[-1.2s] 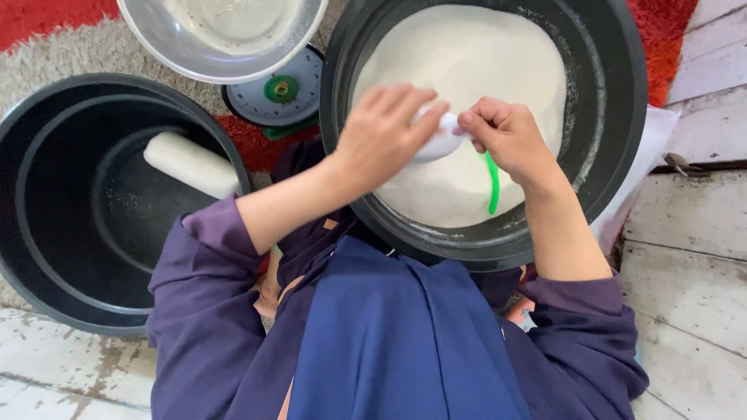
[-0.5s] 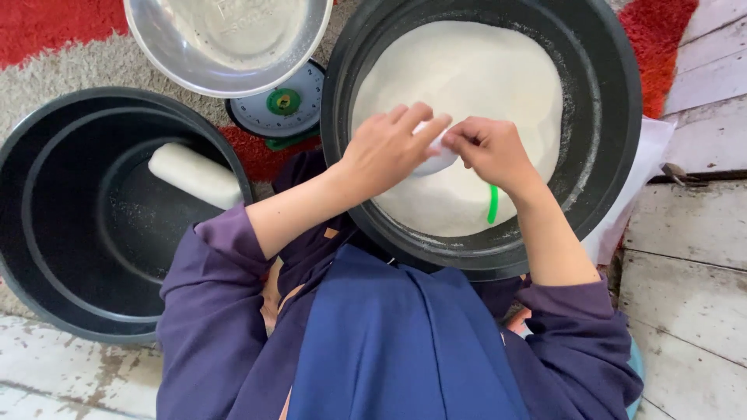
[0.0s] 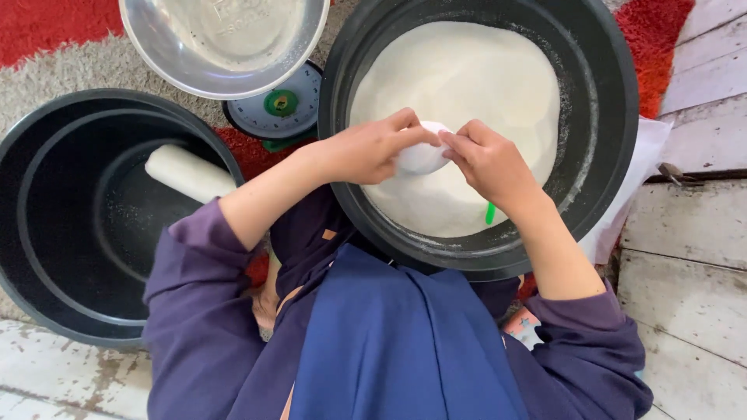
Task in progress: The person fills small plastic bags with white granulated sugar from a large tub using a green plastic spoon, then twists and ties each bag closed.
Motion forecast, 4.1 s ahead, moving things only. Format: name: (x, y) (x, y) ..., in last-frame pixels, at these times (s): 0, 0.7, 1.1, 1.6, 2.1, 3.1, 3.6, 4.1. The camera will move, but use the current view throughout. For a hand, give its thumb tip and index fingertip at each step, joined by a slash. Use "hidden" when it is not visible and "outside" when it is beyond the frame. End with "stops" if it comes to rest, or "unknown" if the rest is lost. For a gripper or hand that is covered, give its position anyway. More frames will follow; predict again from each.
small plastic bag of sugar: (423, 152) (442, 139) (453, 163) (451, 148) (440, 155) (446, 156) stops
left hand: (385, 154)/(429, 143) (438, 107)/(447, 103) (467, 101)/(470, 88) (446, 133)/(438, 150) (440, 153)/(451, 155) (442, 160)/(451, 125) (440, 154)/(435, 147) (447, 164)/(456, 156)
right hand: (447, 152)/(442, 134) (474, 140)/(491, 146) (491, 136)/(483, 150) (470, 143)/(468, 151) (448, 162)/(453, 155) (460, 146)/(464, 143) (445, 154)/(446, 153) (456, 158)/(449, 164)

